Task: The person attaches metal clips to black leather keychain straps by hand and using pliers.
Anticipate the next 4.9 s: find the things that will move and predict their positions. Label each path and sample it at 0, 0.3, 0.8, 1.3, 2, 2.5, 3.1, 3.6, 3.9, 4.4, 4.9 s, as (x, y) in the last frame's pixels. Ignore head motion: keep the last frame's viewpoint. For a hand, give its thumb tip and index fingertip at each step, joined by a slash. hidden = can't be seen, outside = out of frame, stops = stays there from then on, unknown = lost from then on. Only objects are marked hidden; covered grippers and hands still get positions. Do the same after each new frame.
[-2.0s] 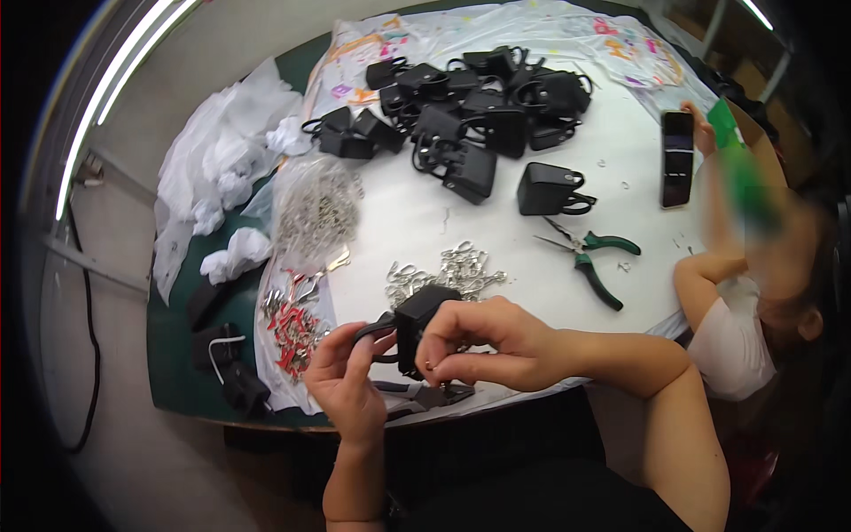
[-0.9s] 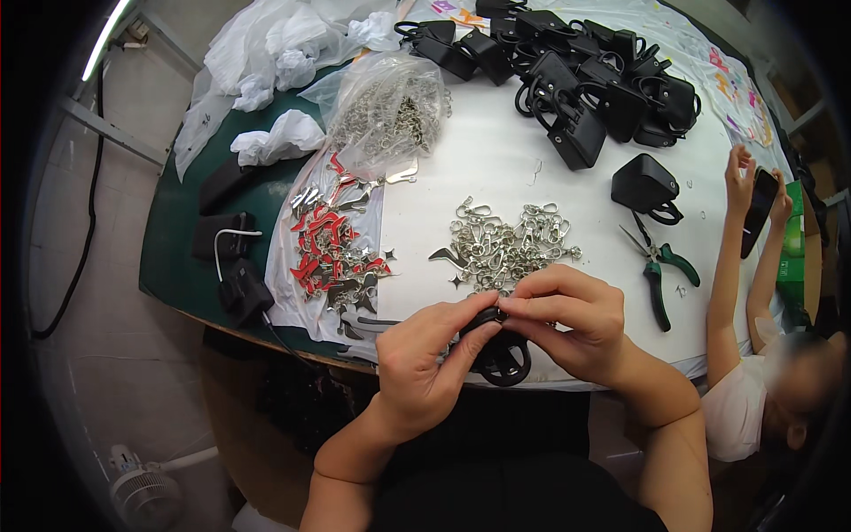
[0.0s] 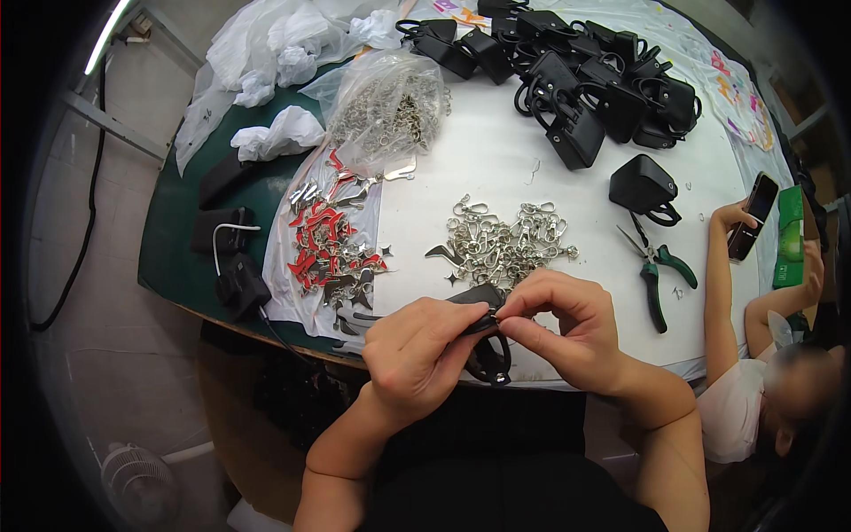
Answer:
mini black leather bag: (479, 326) (471, 310) (475, 307) (493, 329) (475, 345) (416, 313) (453, 308) (438, 325) (429, 323) (434, 321) (489, 327)
grey-handled combination pliers: (356, 330) (356, 330) (432, 348) (383, 358) (405, 382) (317, 345) (364, 331) (356, 358) (359, 357) (362, 354) (385, 340)
green-handled needle-nose pliers: (652, 259) (652, 259) (652, 259) (652, 259) (652, 259) (648, 257) (577, 349) (551, 371) (548, 374) (554, 372) (595, 365)
metal charm with clasp: (497, 318) (497, 311) (500, 335) (511, 366) (487, 391) (428, 324) (475, 334) (465, 355) (466, 355) (470, 354) (529, 349)
left hand: (479, 328)/(481, 301) (470, 325)/(484, 303) (424, 373)/(409, 348) (382, 387)/(346, 365) (370, 403)/(346, 375) (309, 365)/(286, 338) (337, 347)/(334, 302) (331, 369)/(317, 324) (329, 366)/(319, 316) (328, 364)/(323, 308) (388, 361)/(355, 327)
right hand: (502, 331)/(504, 316) (500, 319)/(510, 309) (505, 337)/(515, 325) (519, 370)/(527, 355) (499, 396)/(500, 384) (625, 284)/(667, 235) (575, 381)/(596, 323) (552, 394)/(568, 331) (540, 411)/(556, 349) (544, 411)/(557, 348) (576, 386)/(607, 324)

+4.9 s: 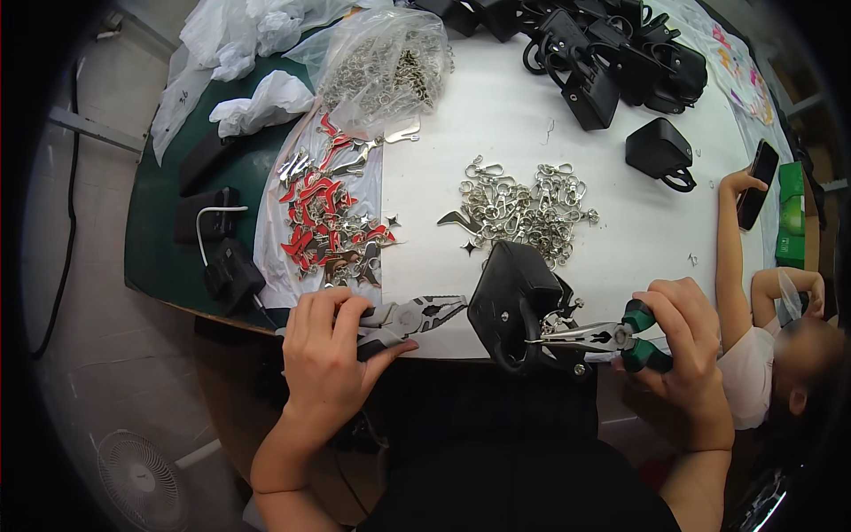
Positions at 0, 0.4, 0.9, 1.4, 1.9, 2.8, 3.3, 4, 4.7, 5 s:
mini black leather bag: (515, 299) (492, 337) (512, 358) (503, 379) (334, 430) hidden hidden hidden hidden hidden
grey-handled combination pliers: (399, 321) (414, 311) stops
green-handled needle-nose pliers: (625, 336) (604, 354) (634, 237) (643, 238) stops
pile of silver clasps: (521, 210) (521, 210) (521, 210) (521, 210) (521, 210) (521, 210) (532, 226) stops
high-heel charm with clasp: (457, 222) (457, 222) (457, 222) (457, 222) (457, 222) (457, 222) (455, 227) (450, 234) (448, 239) (446, 242)
metal charm with clasp: (558, 322) (530, 354) (537, 363) (483, 417) (376, 390) hidden hidden hidden hidden hidden
left hand: (402, 343)/(364, 308) (523, 390)/(498, 303) (526, 395)/(538, 299) (522, 423)/(520, 290) (341, 464)/(346, 385) (377, 274)/(369, 244) (494, 246)/(510, 220) (460, 263)/(481, 196) (484, 244)/(499, 204) (410, 143)/(409, 127)
right hand: (606, 359)/(641, 294) (586, 380)/(613, 314) (613, 297)/(633, 238) (535, 359)/(523, 328) (528, 330)/(516, 319) (515, 278)/(503, 260) (553, 232)/(541, 204) (568, 224)/(561, 218) (559, 194)/(555, 157) (505, 158)/(496, 141)

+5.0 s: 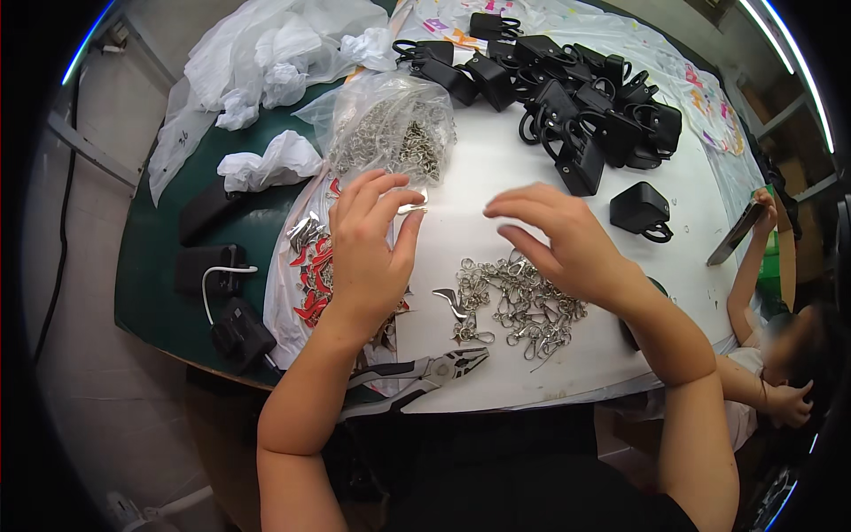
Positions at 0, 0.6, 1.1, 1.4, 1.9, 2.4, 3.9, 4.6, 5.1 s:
bunch of small silver rings: hidden (412, 125) (476, 222) stops
short silver ring chain: hidden hidden hidden hidden hidden hidden (478, 293) (538, 280) (646, 212)
left hand: (416, 217)/(416, 201) (423, 227)/(416, 212) (425, 226)/(420, 213) (425, 222)/(423, 210) (454, 257)/(453, 242) (463, 313)/(469, 295) (473, 286)/(470, 281) (481, 301)/(489, 277) (577, 174)/(549, 165)
right hand: (505, 231)/(496, 216) (417, 124)/(404, 112) (492, 191)/(472, 185) (507, 211)/(502, 204) (505, 222)/(502, 218) (529, 228)/(529, 230) (510, 311)/(505, 303) (546, 291)/(549, 284) (654, 215)/(650, 210)

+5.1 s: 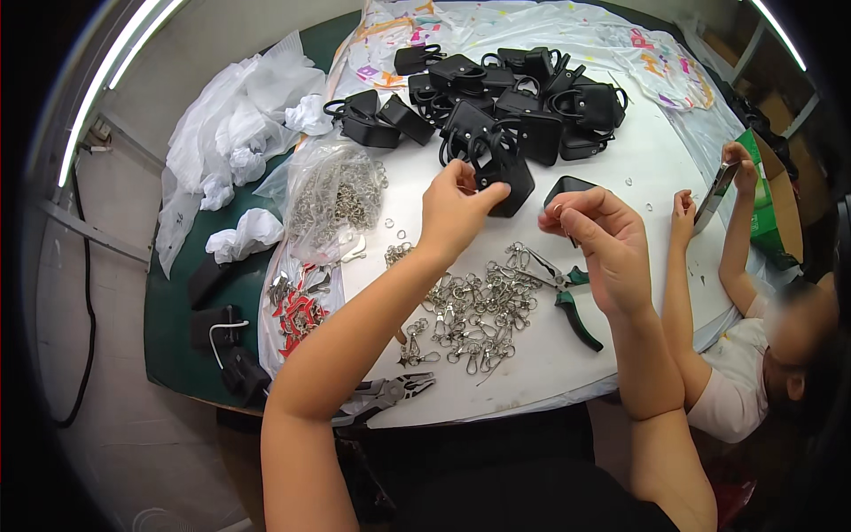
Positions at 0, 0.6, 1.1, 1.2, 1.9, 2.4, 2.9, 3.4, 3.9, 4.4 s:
mini black leather bag: (505, 178) (438, 328) (431, 345) (431, 347) (416, 334) (439, 345) (445, 364) (441, 368) (445, 370) (417, 387)
grey-handled combination pliers: (382, 395) (382, 395) (382, 395) (382, 395) (382, 395) (387, 394) (338, 398) (394, 389) (362, 388) (352, 397)
green-handled needle-nose pliers: (564, 283) (564, 283) (564, 283) (564, 283) (564, 283) (564, 283) (564, 283) (564, 283) (574, 279) (520, 379)
short silver ring chain: (555, 213) (479, 349) (471, 366) (472, 365) (475, 329) (473, 340) (472, 362) (458, 365) (445, 367) (432, 380)
left hand: (504, 186)/(480, 183) (463, 366)/(423, 329) (450, 387)/(426, 348) (449, 389)/(427, 349) (451, 354)/(415, 352) (386, 413)/(362, 402) (344, 421)/(321, 411) (348, 421)/(327, 404) (327, 415)/(305, 399) (318, 419)/(308, 372)
right hand: (564, 214)/(560, 209) (486, 351)/(485, 341) (481, 369)/(476, 351) (482, 370)/(476, 350) (474, 333)/(477, 324) (475, 342)/(479, 330) (472, 363)/(475, 351) (469, 380)/(475, 364) (576, 322)/(592, 263) (533, 398)/(523, 340)

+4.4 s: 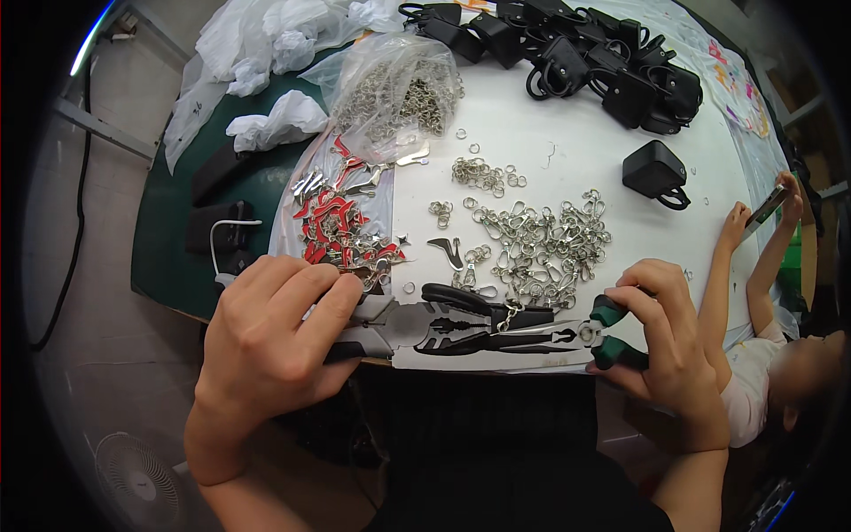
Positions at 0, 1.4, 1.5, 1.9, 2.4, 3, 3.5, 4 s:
mini black leather bag: (489, 323) (519, 325) (515, 335) (492, 367) (453, 324) (459, 318) stops
grey-handled combination pliers: (399, 326) (372, 342) (406, 356) (435, 346) stops
green-handled needle-nose pliers: (594, 332) (622, 332) (620, 334) (603, 347) (649, 239) stops
high-heel charm with clasp: (449, 253) (449, 253) (449, 253) (449, 253) (449, 253) (449, 253) (454, 262) (440, 275)
short silver ring chain: (508, 317) (560, 316) (557, 323) (546, 345) (496, 308) hidden hidden hidden
left hand: (341, 350)/(351, 285) (365, 370)/(337, 329) (399, 378)/(380, 340) (490, 376)/(469, 320) (461, 350)/(452, 292) (423, 285)/(427, 247) (443, 269)/(455, 248) (418, 283)/(421, 265)
right hand: (593, 358)/(614, 289) (609, 365)/(633, 294) (605, 366)/(627, 296) (586, 375)/(600, 307) (639, 250)/(655, 209) (478, 206)/(477, 199) (529, 211)/(525, 204) (540, 223)/(530, 218)

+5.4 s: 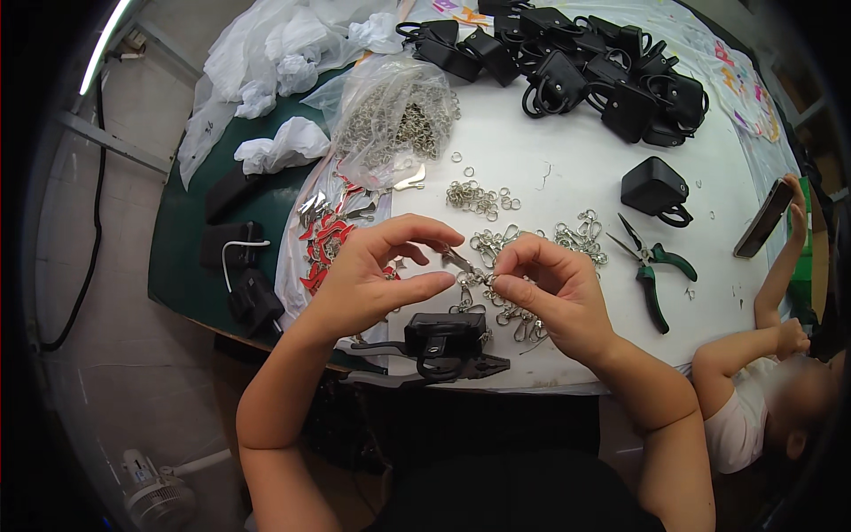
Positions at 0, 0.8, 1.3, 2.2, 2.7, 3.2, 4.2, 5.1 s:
mini black leather bag: (445, 340) (448, 341) (449, 339) (472, 336) (479, 336) (484, 336) (458, 292) (477, 287)
grey-handled combination pliers: (423, 366) (423, 366) (423, 366) (423, 366) (423, 366) (423, 366) (423, 366) (444, 365)
high-heel charm with clasp: (465, 267) (517, 286) (537, 286) (495, 307) (517, 307) (519, 301) (527, 314) (539, 328)
left hand: (446, 283)/(453, 263) (459, 387)/(427, 365) (434, 328)/(436, 297) (473, 314)/(463, 288) (474, 311)/(466, 285) (486, 322)/(481, 293) (479, 315)/(480, 301) (423, 391)/(404, 365)
right hand: (494, 286)/(493, 278) (534, 274)/(517, 276) (556, 280)/(533, 281) (491, 313)/(480, 290) (490, 309)/(486, 284) (494, 305)/(494, 284) (491, 315)/(503, 302) (506, 327)/(514, 315)

